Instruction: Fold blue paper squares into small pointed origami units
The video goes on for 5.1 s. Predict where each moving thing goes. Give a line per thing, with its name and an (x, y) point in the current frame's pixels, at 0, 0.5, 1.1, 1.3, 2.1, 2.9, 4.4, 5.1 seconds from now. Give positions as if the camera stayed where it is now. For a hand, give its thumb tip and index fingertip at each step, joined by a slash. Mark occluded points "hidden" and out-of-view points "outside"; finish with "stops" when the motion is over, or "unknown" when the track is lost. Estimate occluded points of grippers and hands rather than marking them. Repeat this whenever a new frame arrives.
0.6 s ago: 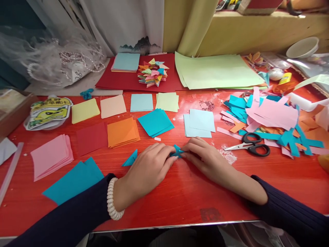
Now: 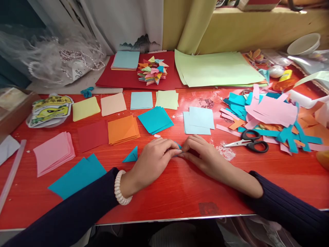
left hand: (178, 148)/(180, 154) (172, 152)/(171, 149) (170, 152)/(175, 143) (168, 152)/(174, 144) (175, 167)/(176, 146) (175, 179)/(177, 165) (174, 160)/(175, 156) (171, 160)/(173, 159)
right hand: (182, 151)/(186, 156) (180, 147)/(181, 149) (184, 152)/(181, 145) (191, 165)/(179, 152) (193, 157)/(184, 148) (196, 159)/(190, 155) (186, 159)/(179, 154) (187, 158)/(181, 156)

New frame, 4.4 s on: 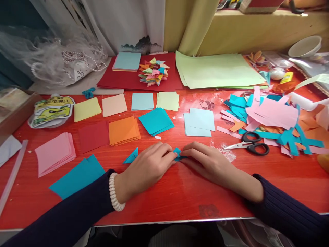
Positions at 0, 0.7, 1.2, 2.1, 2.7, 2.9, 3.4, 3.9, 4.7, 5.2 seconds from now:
left hand: (175, 162)/(176, 158) (172, 161)/(174, 160) (172, 161)/(175, 158) (172, 163)/(175, 161) (172, 163)/(177, 161) (171, 164)/(176, 161) (171, 171)/(179, 162) (172, 167)/(180, 160) (171, 175)/(179, 161) (178, 164)/(176, 150)
right hand: (187, 161)/(180, 156) (187, 160)/(181, 158) (188, 160)/(180, 158) (190, 160)/(181, 154) (188, 161)/(180, 157) (187, 159)/(182, 158) (188, 168)/(183, 163) (191, 163)/(184, 155) (192, 163)/(189, 162) (184, 158)/(185, 154)

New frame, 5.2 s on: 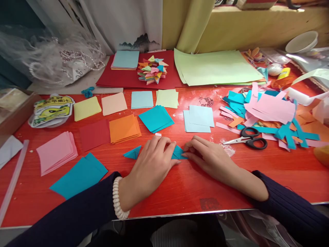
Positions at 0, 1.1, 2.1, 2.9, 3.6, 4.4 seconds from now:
small folded blue paper unit: (178, 153) (179, 152) (180, 152) (173, 146) (174, 150) (171, 156)
left hand: (178, 160)/(176, 146) (179, 154)/(179, 143) (182, 156)/(184, 144) (181, 149)/(180, 147) (179, 148)/(178, 151) (181, 156)/(179, 159)
right hand: (184, 153)/(186, 150) (186, 152)/(185, 153) (179, 155)/(182, 165) (181, 151)/(174, 147) (176, 155)/(177, 160) (178, 162)/(183, 172)

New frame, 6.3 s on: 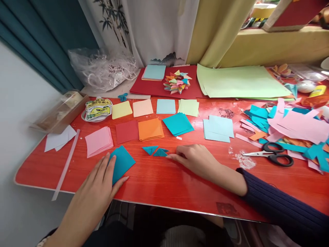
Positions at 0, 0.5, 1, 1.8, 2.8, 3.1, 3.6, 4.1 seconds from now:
blue paper square: (121, 162) (148, 165) (181, 169) (198, 168) (201, 153) (200, 151) stops
right hand: (172, 156)/(183, 160) (194, 168)/(194, 170) (228, 182)/(218, 176) (216, 191)/(211, 180) (217, 168)/(202, 158) (217, 168)/(205, 154) (219, 174)/(204, 160) (214, 171)/(203, 155)

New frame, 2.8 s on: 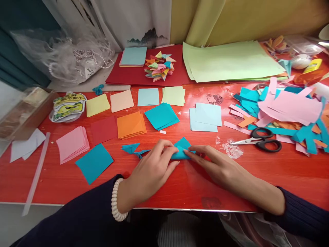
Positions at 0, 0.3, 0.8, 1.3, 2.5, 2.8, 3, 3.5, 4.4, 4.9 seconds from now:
left hand: (177, 162)/(179, 153) (173, 161)/(178, 149) (166, 159)/(179, 148) (173, 160)/(182, 146) (172, 157)/(183, 143) (174, 156)/(182, 142) (175, 156)/(183, 142) (173, 156)/(182, 143) (176, 160)/(184, 146) (183, 170)/(186, 159)
right hand: (200, 163)/(185, 153) (201, 162)/(187, 149) (203, 169)/(185, 156) (198, 166)/(185, 151) (198, 165)/(186, 151) (198, 164)/(186, 150) (198, 164)/(187, 150) (199, 168)/(188, 154) (201, 174)/(188, 162) (206, 168)/(195, 166)

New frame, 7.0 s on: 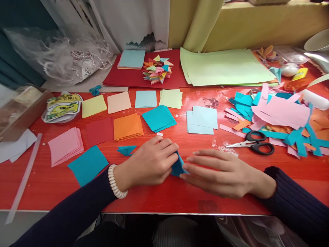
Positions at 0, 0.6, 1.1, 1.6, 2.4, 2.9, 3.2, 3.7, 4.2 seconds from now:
blue paper square: (178, 165) (183, 156) (183, 149) (181, 146) (180, 143) (180, 143) (182, 144) (183, 143) (183, 147)
left hand: (173, 163)/(172, 160) (182, 178)/(180, 161) (180, 158)/(180, 146) (178, 155)/(182, 147) (179, 153)/(181, 145) (179, 152)/(181, 144) (174, 154)/(180, 143) (186, 167)/(185, 154) (169, 171)/(173, 156)
right hand: (198, 181)/(185, 179) (197, 170)/(188, 166) (189, 149)/(190, 151) (194, 163)/(185, 153) (191, 162)/(182, 150) (191, 164)/(183, 150) (192, 169)/(184, 156) (195, 167)/(184, 154) (206, 163)/(202, 142)

